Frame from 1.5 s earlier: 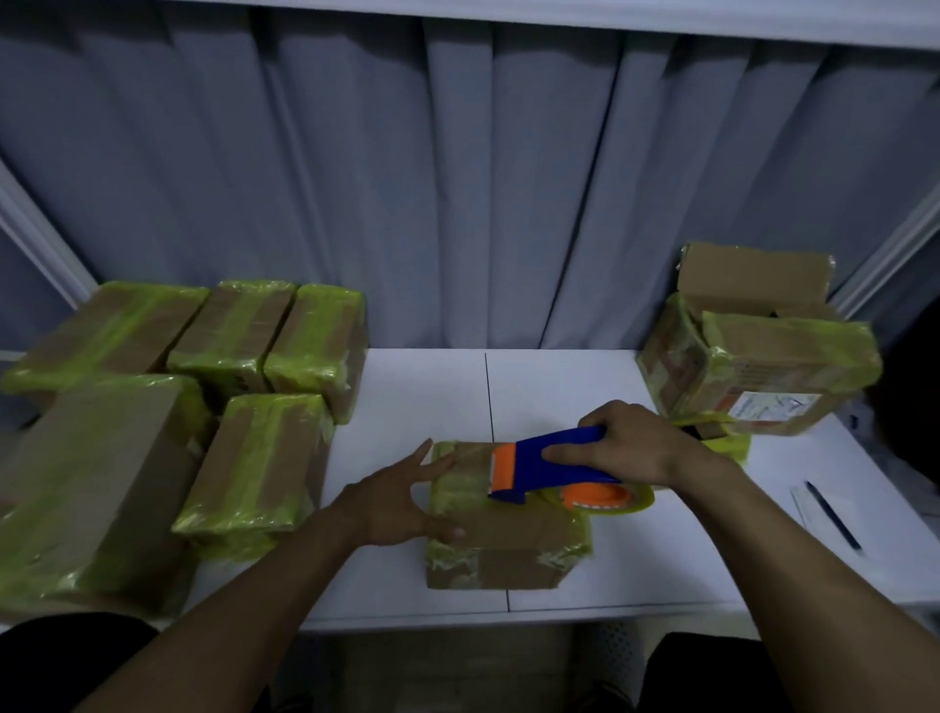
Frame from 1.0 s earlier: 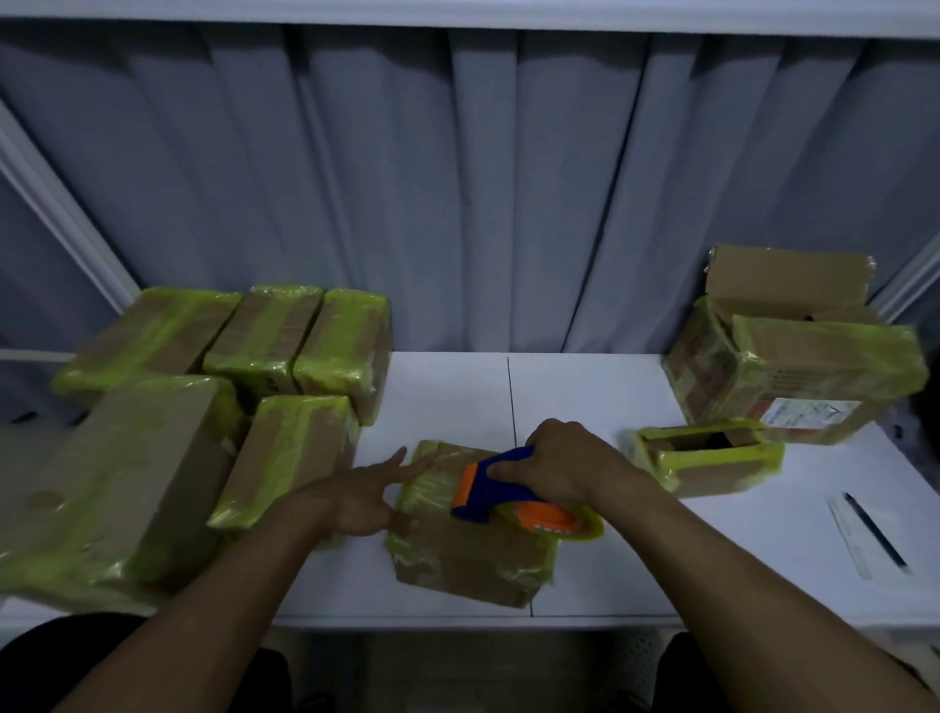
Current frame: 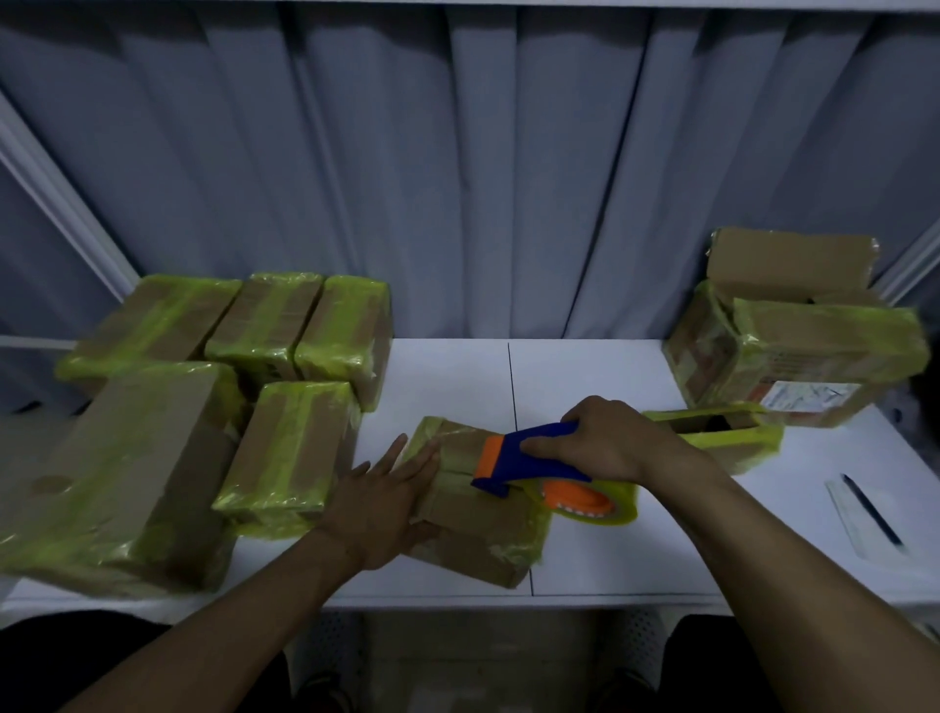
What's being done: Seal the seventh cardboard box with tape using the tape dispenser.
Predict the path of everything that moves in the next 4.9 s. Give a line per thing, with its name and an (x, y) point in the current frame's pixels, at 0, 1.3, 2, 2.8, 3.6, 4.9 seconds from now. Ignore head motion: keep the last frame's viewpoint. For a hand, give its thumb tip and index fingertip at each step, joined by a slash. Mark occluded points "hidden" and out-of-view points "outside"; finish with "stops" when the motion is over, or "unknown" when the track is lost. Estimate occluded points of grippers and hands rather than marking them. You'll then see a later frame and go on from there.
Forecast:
small taped cardboard box: (470, 504) (458, 479) (446, 457) (446, 451) (435, 446) (443, 447)
blue and orange tape dispenser: (546, 466) (550, 475) (528, 481) (558, 506) (541, 505) (552, 543)
left hand: (444, 529)/(440, 448) (458, 512)/(459, 436) (419, 496)/(439, 423) (481, 504)/(462, 429) (477, 512)/(479, 442) (500, 485)/(484, 442)
right hand: (517, 439)/(558, 455) (531, 444)/(572, 474) (506, 450)/(551, 477) (530, 479)/(579, 510) (516, 499)/(551, 515) (517, 548)/(553, 544)

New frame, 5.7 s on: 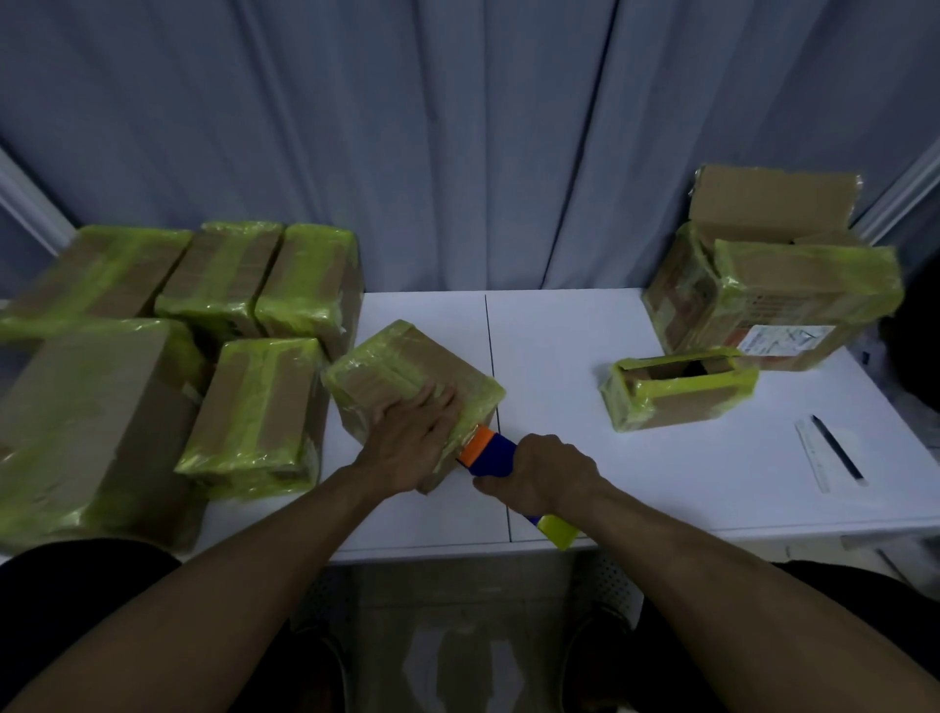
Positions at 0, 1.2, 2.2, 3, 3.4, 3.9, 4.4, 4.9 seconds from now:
small taped cardboard box: (411, 397) (447, 391) stops
blue and orange tape dispenser: (508, 473) (555, 418) (513, 445) (490, 449) (506, 451) (487, 435) (472, 430) (468, 429)
left hand: (446, 410)/(459, 388) (436, 422)/(453, 374) (441, 402)/(440, 389) (414, 421)/(402, 406) (363, 408)/(350, 397) (346, 417)/(334, 410) (351, 429)/(335, 414) (397, 428)/(382, 417)
right hand: (478, 483)/(516, 462) (533, 436)/(573, 448) (501, 497)/(520, 459) (477, 500)/(507, 462) (498, 504)/(532, 464) (456, 473)/(513, 435) (438, 459)/(493, 418) (438, 455)/(492, 413)

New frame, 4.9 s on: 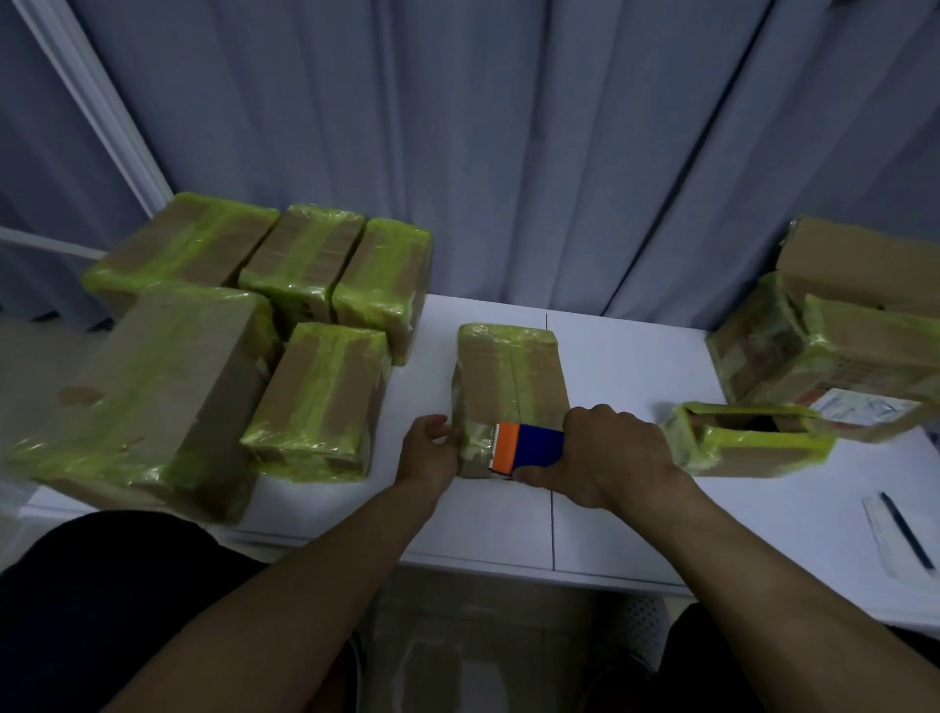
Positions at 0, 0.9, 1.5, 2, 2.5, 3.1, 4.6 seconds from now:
small taped cardboard box: (510, 397) (516, 396) (521, 398) (524, 406) (530, 401) (531, 403) (513, 397)
blue and orange tape dispenser: (543, 450) (549, 451) (572, 459) (583, 457) (579, 461) (598, 472) (591, 469)
left hand: (456, 436)/(439, 421) (478, 447)/(489, 424) (465, 449)/(486, 427) (468, 458)/(499, 433) (487, 463)/(511, 442) (487, 455)/(511, 442) (474, 443)/(489, 426)
right hand: (512, 472)/(567, 438) (522, 472)/(570, 435) (543, 481)/(601, 449) (551, 479)/(606, 438) (551, 486)/(609, 461) (573, 494)/(631, 469) (562, 488)/(619, 469)

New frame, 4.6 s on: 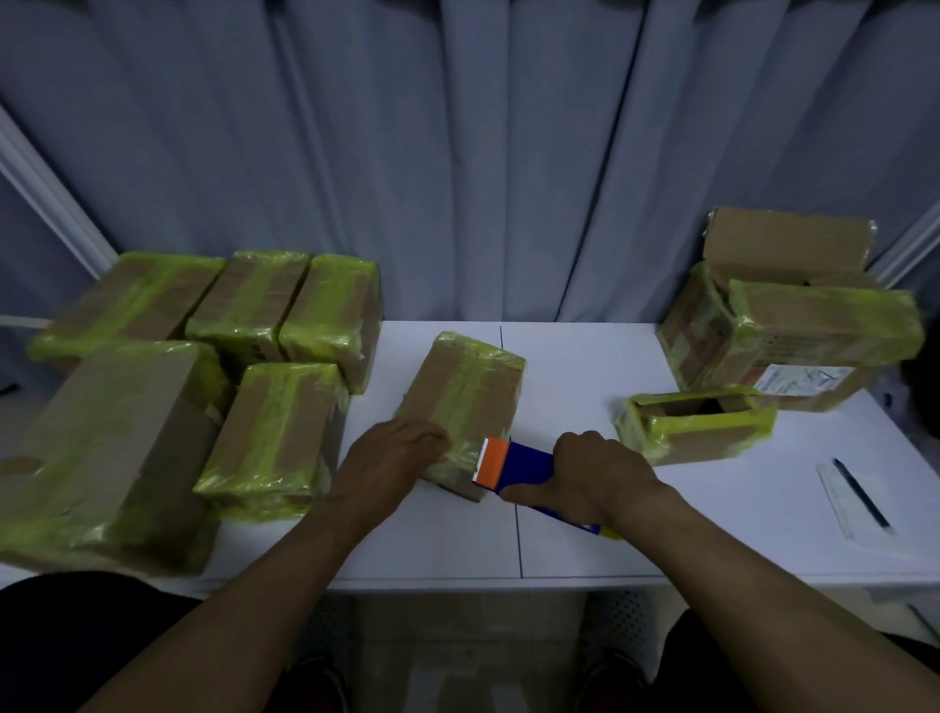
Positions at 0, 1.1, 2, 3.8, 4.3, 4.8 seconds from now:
small taped cardboard box: (461, 412) (458, 408) (465, 407) hidden (448, 411) (472, 448)
blue and orange tape dispenser: (530, 473) (560, 495) (585, 506) (520, 472) (528, 484) (564, 515)
left hand: (424, 462)/(438, 444) (446, 448)/(448, 447) (466, 461)/(471, 441) unknown
right hand: (502, 495)/(559, 469) (530, 511)/(592, 501) (557, 523)/(614, 510) (493, 475)/(541, 461) (487, 487)/(545, 481) (535, 521)/(593, 540)

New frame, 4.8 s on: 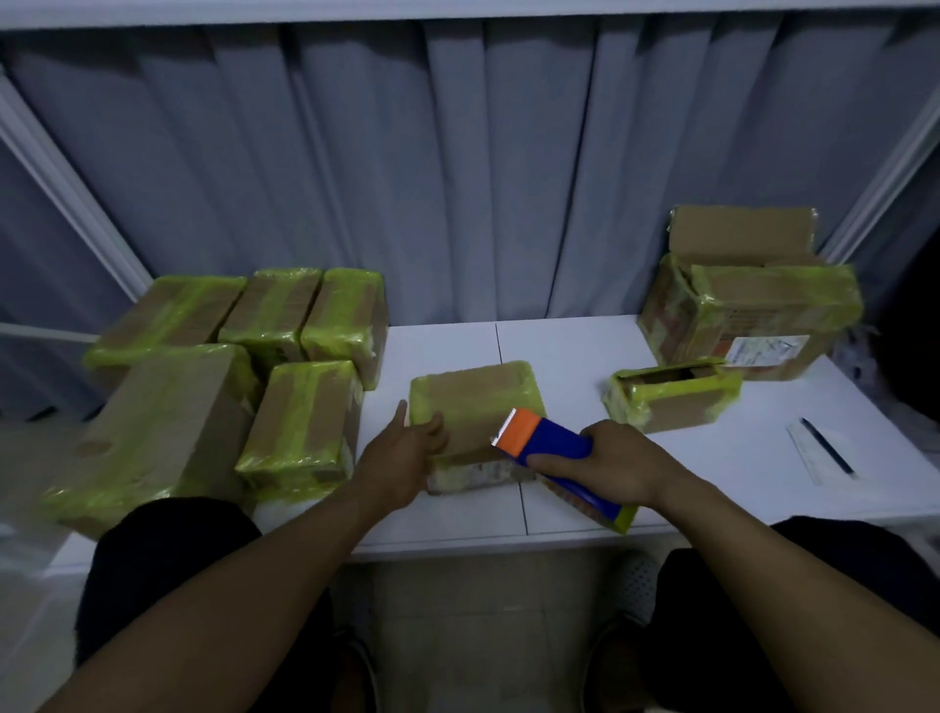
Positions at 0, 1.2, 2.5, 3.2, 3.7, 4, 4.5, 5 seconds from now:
blue and orange tape dispenser: (555, 453) (531, 505) (489, 515) (494, 484) (483, 476) (487, 467) (491, 461) (496, 457)
left hand: (419, 469)/(439, 429) (441, 472)/(450, 442) (418, 498)/(421, 493) (375, 477)/(373, 473) (400, 486)/(398, 489) (422, 478)/(424, 480) (436, 475)/(435, 463) (445, 475)/(451, 452)
right hand: (531, 456)/(581, 474) (517, 525)/(552, 512) (483, 542)/(508, 524) (478, 505)/(524, 488) (453, 502)/(511, 452) (461, 491)/(511, 438) (462, 485)/(514, 434) (469, 490)/(518, 442)

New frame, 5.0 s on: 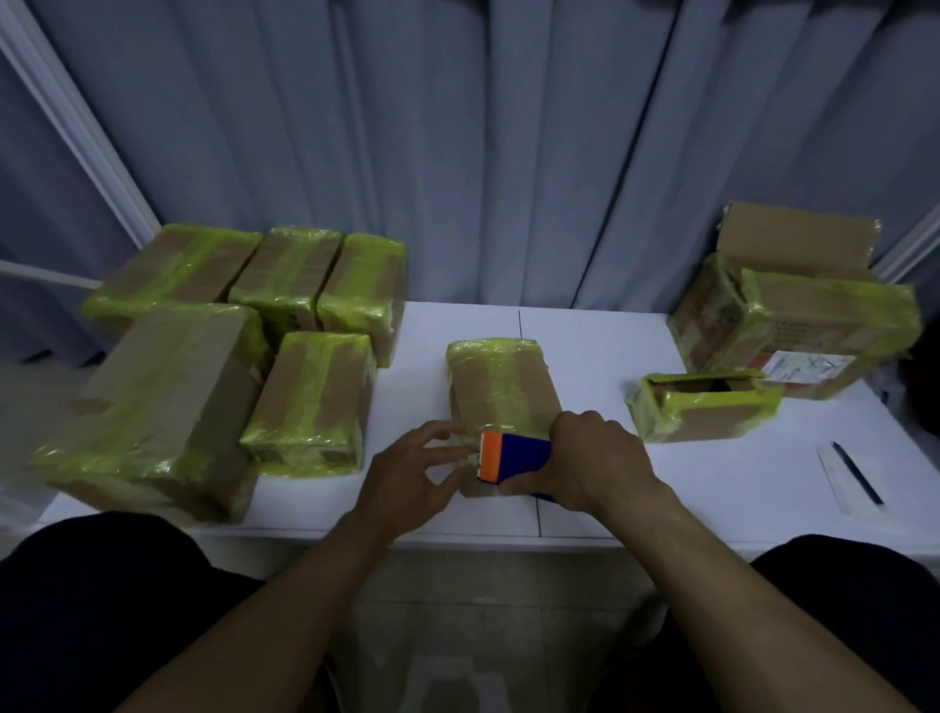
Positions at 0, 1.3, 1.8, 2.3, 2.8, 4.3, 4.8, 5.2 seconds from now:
small taped cardboard box: (502, 409) (507, 417) (500, 418) (484, 416) (473, 416) (472, 414) (469, 412) (468, 407)
blue and orange tape dispenser: (529, 460) (562, 465) (545, 468) (534, 479) (551, 472) (533, 485) (554, 486) (551, 488)
left hand: (466, 470)/(474, 446) (459, 467)/(470, 442) (463, 475)/(476, 451) (428, 464)/(450, 443) (418, 458)/(438, 440) (436, 458)/(457, 446) (427, 455)/(467, 424) (474, 477)/(472, 457)
right hand: (497, 494)/(552, 445) (562, 498)/(550, 432) (541, 503)/(523, 433) (540, 521)/(515, 446) (550, 518)/(533, 443) (522, 500)/(513, 440) (539, 507)/(579, 474) (535, 497)/(573, 483)

